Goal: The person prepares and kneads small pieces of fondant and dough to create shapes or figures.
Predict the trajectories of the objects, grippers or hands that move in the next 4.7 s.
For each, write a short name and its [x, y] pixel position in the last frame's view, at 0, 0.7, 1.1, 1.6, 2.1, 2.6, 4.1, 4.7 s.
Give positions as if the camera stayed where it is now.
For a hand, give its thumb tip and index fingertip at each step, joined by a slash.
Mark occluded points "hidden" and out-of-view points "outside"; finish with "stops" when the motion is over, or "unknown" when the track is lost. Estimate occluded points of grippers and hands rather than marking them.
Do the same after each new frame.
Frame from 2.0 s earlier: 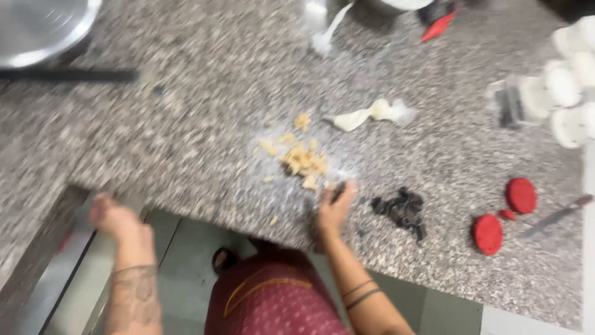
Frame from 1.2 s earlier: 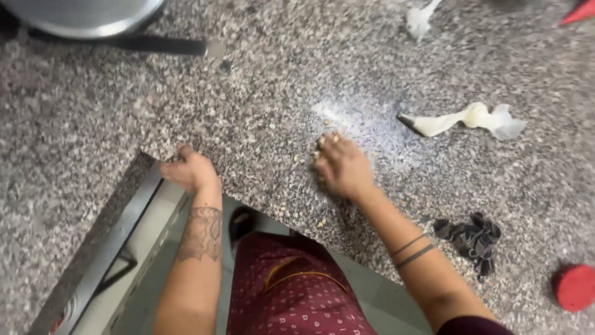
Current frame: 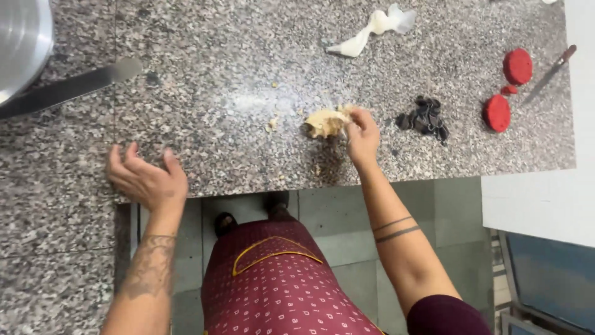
beige fondant dough: [325, 123] [264, 116] [323, 142] [290, 155] [292, 79] [312, 137] [331, 102] [285, 73]
left hand: [168, 152]/[134, 148] [167, 145]/[135, 138] [168, 152]/[139, 144] [167, 143]/[142, 133] [166, 147]/[139, 137] [168, 149]/[144, 144] [167, 143]/[150, 136] [168, 139]/[151, 133]
right hand: [344, 123]/[345, 112] [270, 104]/[256, 98] [312, 140]/[319, 127] [269, 165]/[286, 142] [288, 82]/[285, 81] [310, 119]/[312, 115] [359, 87]/[350, 90] [286, 75]/[291, 73]

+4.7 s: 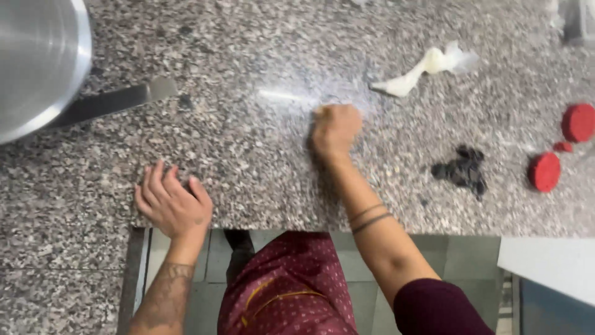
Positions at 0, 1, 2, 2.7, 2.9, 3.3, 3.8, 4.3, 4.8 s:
beige fondant dough: [322, 114] hidden [378, 118] [351, 145] [344, 152] [328, 168] [289, 179] hidden hidden
right hand: [322, 116]/[328, 115] [344, 131]/[355, 122] [363, 122]/[367, 117] [329, 191]/[336, 193] [353, 147]/[361, 141] [319, 172]/[322, 163] [277, 183]/[281, 170] [295, 145]/[296, 132] [296, 157]/[298, 146]

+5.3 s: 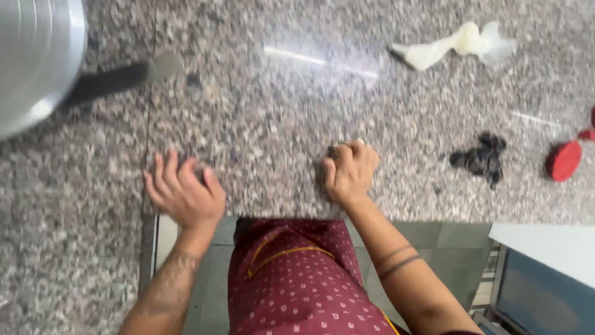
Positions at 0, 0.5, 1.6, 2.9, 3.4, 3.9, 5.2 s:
beige fondant dough: hidden [354, 137] [328, 169] [351, 130] [361, 124] [363, 129] [364, 162]
right hand: [326, 159]/[336, 150] [358, 62]/[359, 53] [335, 131]/[350, 103] [332, 148]/[360, 123] [378, 88]/[372, 87] [325, 163]/[350, 133] [384, 141]/[389, 127]

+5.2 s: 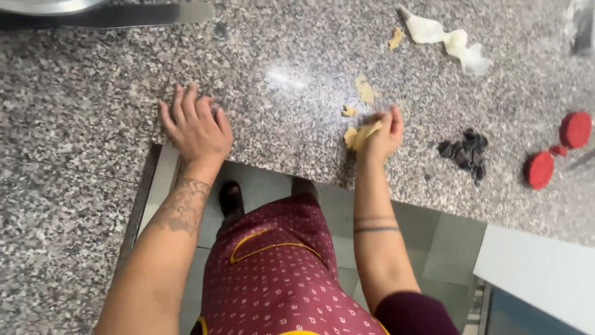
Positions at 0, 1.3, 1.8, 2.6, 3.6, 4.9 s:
beige fondant dough: [363, 135] hidden hidden [380, 97] [386, 116] hidden
right hand: [381, 114]/[387, 103] [406, 29]/[404, 27] [370, 34]/[372, 42] [392, 96]/[387, 91] [412, 95]/[401, 104] [360, 109]/[360, 102]

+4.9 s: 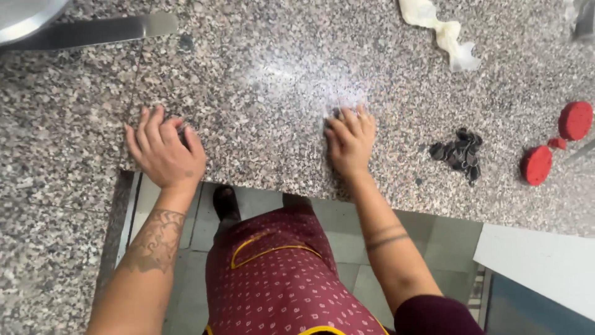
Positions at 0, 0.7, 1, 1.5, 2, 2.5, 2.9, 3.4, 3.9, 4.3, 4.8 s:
beige fondant dough: hidden hidden [348, 127] [355, 123] [363, 119] [367, 111] [371, 121] [366, 124] [373, 109] [394, 129] [378, 170]
right hand: [338, 122]/[338, 115] [372, 107]/[374, 101] [358, 122]/[364, 111] [356, 128]/[356, 118] [366, 112]/[365, 104] [369, 106]/[366, 108] [375, 118]/[371, 114] [371, 111]/[369, 102] [378, 98]/[379, 87] [394, 123]/[399, 116] [379, 110]/[390, 101]

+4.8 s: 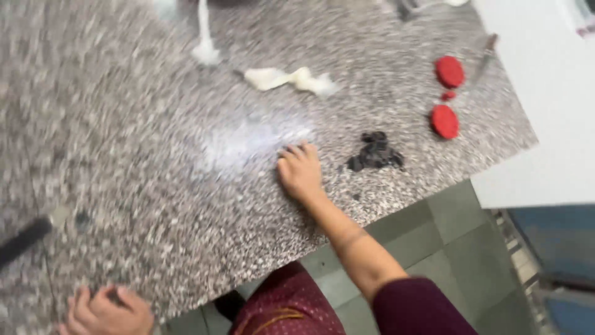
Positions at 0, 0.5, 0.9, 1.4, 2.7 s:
beige fondant dough: [307, 212] [310, 267] outside outside [479, 170]
left hand: [118, 290]/[113, 293] [211, 275]/[205, 261] outside/[315, 281] outside/[428, 318] [358, 235]/[355, 228]
right hand: [276, 166]/[280, 154] [320, 241]/[308, 243] outside/[336, 334] outside [473, 175]/[483, 168]

